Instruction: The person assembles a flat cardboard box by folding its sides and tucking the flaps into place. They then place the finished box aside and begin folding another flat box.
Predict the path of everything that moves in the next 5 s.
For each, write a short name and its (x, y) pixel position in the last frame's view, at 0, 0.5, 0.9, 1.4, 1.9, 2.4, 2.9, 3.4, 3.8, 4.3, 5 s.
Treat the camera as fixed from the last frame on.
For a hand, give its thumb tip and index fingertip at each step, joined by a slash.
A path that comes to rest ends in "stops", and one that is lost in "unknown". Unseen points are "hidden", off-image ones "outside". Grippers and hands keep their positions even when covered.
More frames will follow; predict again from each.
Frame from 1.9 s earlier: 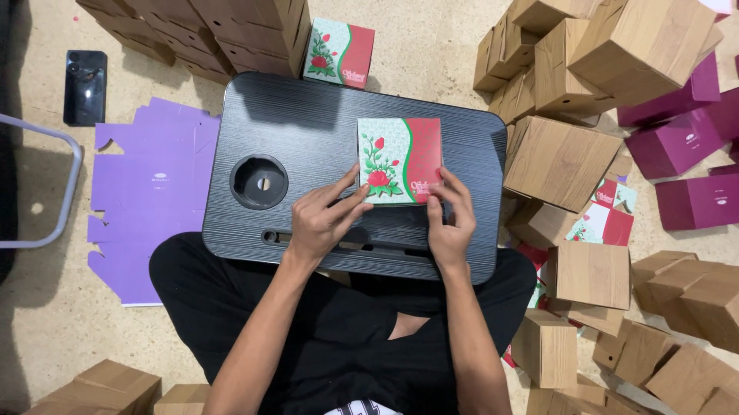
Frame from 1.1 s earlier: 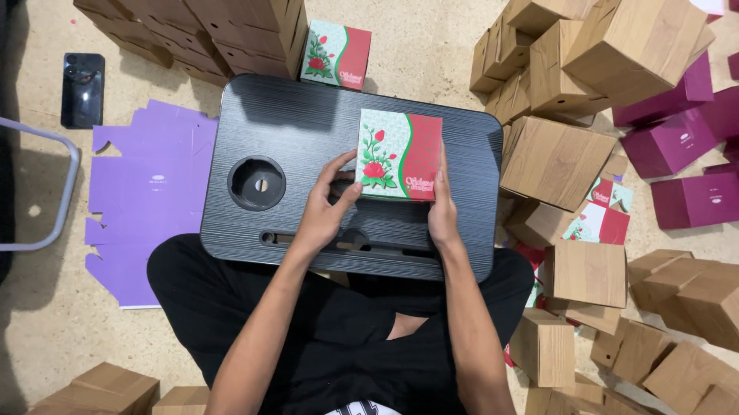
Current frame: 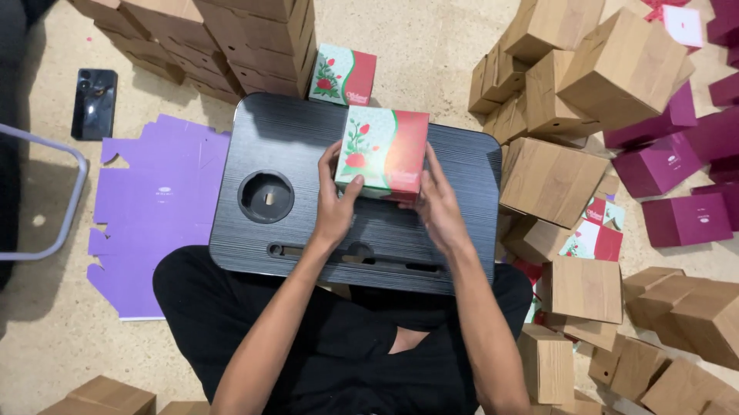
red and mint floral box: (383, 153) (367, 126) (381, 94) (363, 46) (348, 53) (341, 57) (338, 60) (350, 61) stops
brown wood-grain box: (584, 289) (584, 289) (584, 289) (584, 289) (584, 289) (584, 289) (584, 289) (584, 289) (584, 289) (594, 287) (566, 286)
left hand: (361, 174)/(339, 140) (347, 164)/(318, 125) (317, 153)/(305, 125) (332, 157)/(340, 147) (337, 159)/(349, 160) (337, 159)/(349, 161) (336, 160)/(347, 158) (339, 159)/(349, 159) (363, 161)/(374, 162) (361, 164)/(370, 163) (370, 174)/(372, 168)
right hand: (424, 172)/(429, 144) (404, 144)/(412, 117) (418, 113)/(416, 94) (386, 54)/(394, 54) (377, 69)/(383, 61) (365, 76)/(373, 64) (363, 78)/(375, 70) (406, 79)/(401, 67) (509, 261)/(507, 255) (564, 299)/(621, 282) (563, 344)/(616, 292)

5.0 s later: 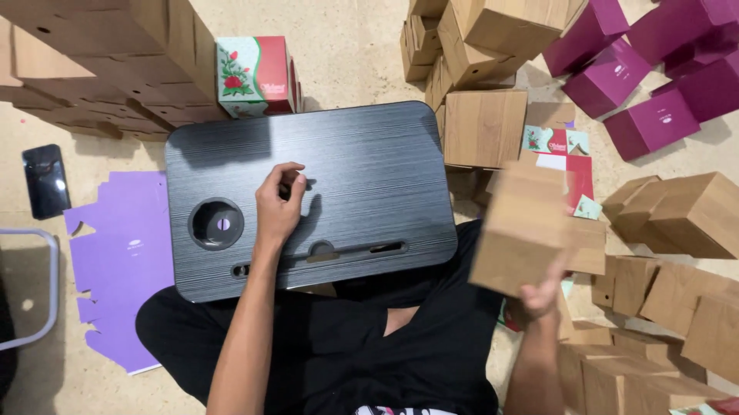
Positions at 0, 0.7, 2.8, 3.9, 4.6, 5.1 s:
brown wood-grain box: (522, 231) (408, 226) (447, 326) (474, 303) (438, 247) (432, 240)
brown wood-grain box: (483, 184) (483, 184) (514, 264) (595, 238) (647, 121) (579, 110)
left hand: (302, 176)/(303, 170) (317, 190)/(327, 175) (406, 299)/(447, 269) (426, 299)/(460, 249) (395, 246)/(404, 222) (387, 239)/(403, 217)
right hand: (521, 288)/(562, 224) (411, 280)/(432, 215) (539, 328)/(602, 320) (571, 281)/(618, 258) (618, 150)/(668, 133) (577, 137)/(585, 130)

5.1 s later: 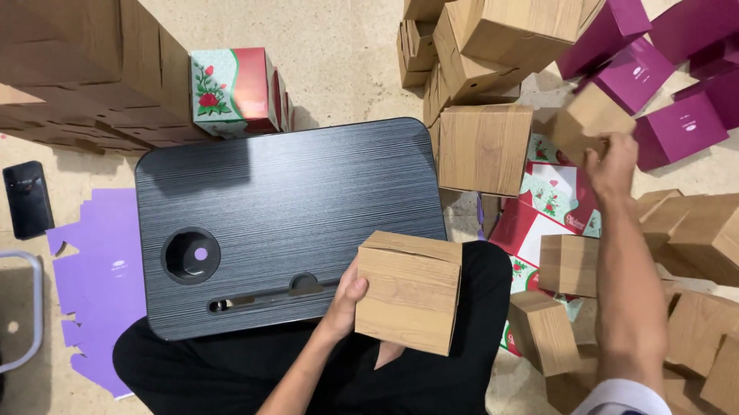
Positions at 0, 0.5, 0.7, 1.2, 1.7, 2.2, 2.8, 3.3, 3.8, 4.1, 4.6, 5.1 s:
brown wood-grain box: (409, 292) (411, 291) (411, 294) (412, 288) (487, 281) (564, 100) (535, 74) stops
brown wood-grain box: (589, 121) (555, 101) (558, 104) (553, 83) (553, 83) (553, 83) hidden hidden hidden hidden hidden hidden
brown wood-grain box: (544, 332) (544, 332) (544, 332) (544, 332) (544, 332) (544, 332) (544, 332) (544, 332) (529, 343) (558, 307) (640, 98) (624, 58)
left hand: (364, 280)/(387, 248) (366, 276)/(390, 250) (365, 278)/(391, 250) (364, 279)/(383, 243) (462, 311)/(436, 246) (371, 270)/(371, 247) (372, 267)/(376, 251) (372, 272)/(377, 258) (374, 272)/(379, 258) (374, 273)/(378, 259) (379, 272)/(381, 256) (382, 270)/(382, 255)
right hand: (587, 148)/(595, 140) (564, 133)/(562, 129) (566, 131)/(561, 140) (549, 184)/(544, 177) (519, 308)/(523, 282) (623, 133)/(607, 126) (597, 147)/(593, 151) (577, 264)/(581, 258) (529, 353)/(545, 304) (583, 303)/(603, 277) (694, 126)/(660, 101) (678, 78)/(658, 96)

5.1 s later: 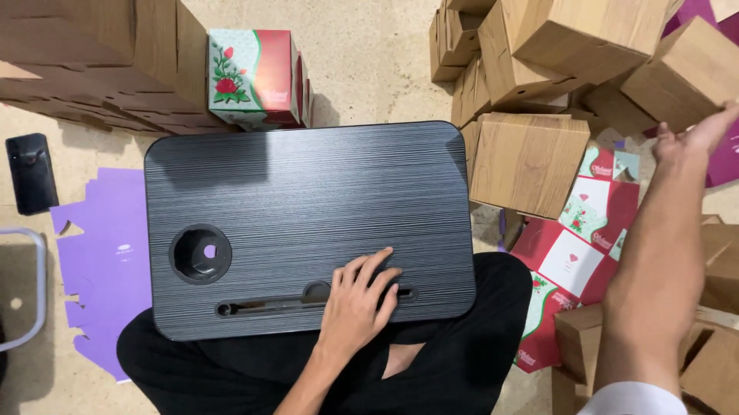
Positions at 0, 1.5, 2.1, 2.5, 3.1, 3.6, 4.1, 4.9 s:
brown wood-grain box: (686, 76) (659, 97) stops
brown wood-grain box with open lid: (581, 340) (592, 341) (577, 337) (677, 280) (714, 47) (716, 76) stops
right hand: (736, 100)/(707, 116) (555, 327)/(614, 332) (546, 327)/(606, 326) (623, 271)/(705, 263) (686, 47)/outside (657, 182)/(674, 175) (505, 339)/(525, 313) (640, 341)/(650, 338)

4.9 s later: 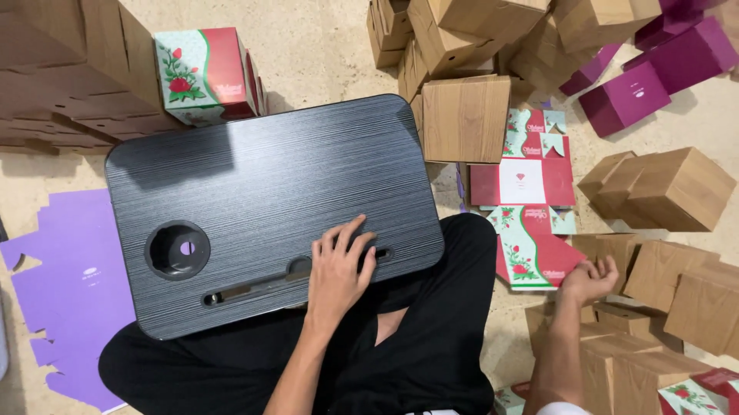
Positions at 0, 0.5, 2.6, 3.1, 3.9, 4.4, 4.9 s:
flat floral box blank with white inside: hidden hidden hidden hidden (383, 276) (396, 267) (329, 270)
left hand: (372, 250)/(371, 235) (373, 248)/(373, 238) (372, 247)/(372, 236) (362, 237)/(363, 227) (295, 248)/(327, 221) (341, 229)/(313, 199) (256, 203)/(250, 187)
right hand: (596, 265)/(604, 260) (491, 275)/(498, 252) unknown

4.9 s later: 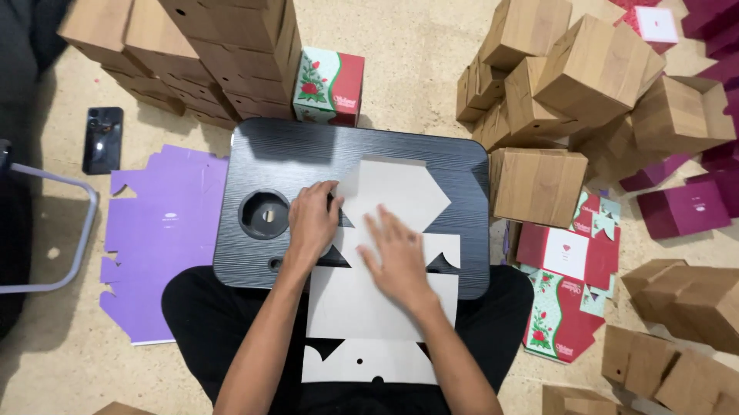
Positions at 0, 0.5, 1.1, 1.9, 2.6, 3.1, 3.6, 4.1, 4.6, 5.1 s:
flat floral box blank with white inside: (381, 274) (379, 260) (376, 257) (379, 261) (375, 263) (376, 262) (377, 260) stops
left hand: (340, 198)/(338, 184) (363, 194)/(358, 159) (371, 179)/(359, 133) (361, 175)/(356, 152) (360, 179)/(361, 154) (362, 176)/(355, 151) (371, 191)/(380, 167) (396, 197)/(390, 158) (401, 185)/(387, 158) (400, 185)/(387, 154)
right hand: (361, 249)/(365, 217) (396, 205)/(411, 176) (393, 198)/(405, 168) (399, 192)/(406, 170) (344, 181)/(357, 143) (373, 173)/(381, 146) (428, 174)/(424, 156) (431, 176)/(434, 169) (438, 182)/(420, 166) (393, 210)/(399, 195)

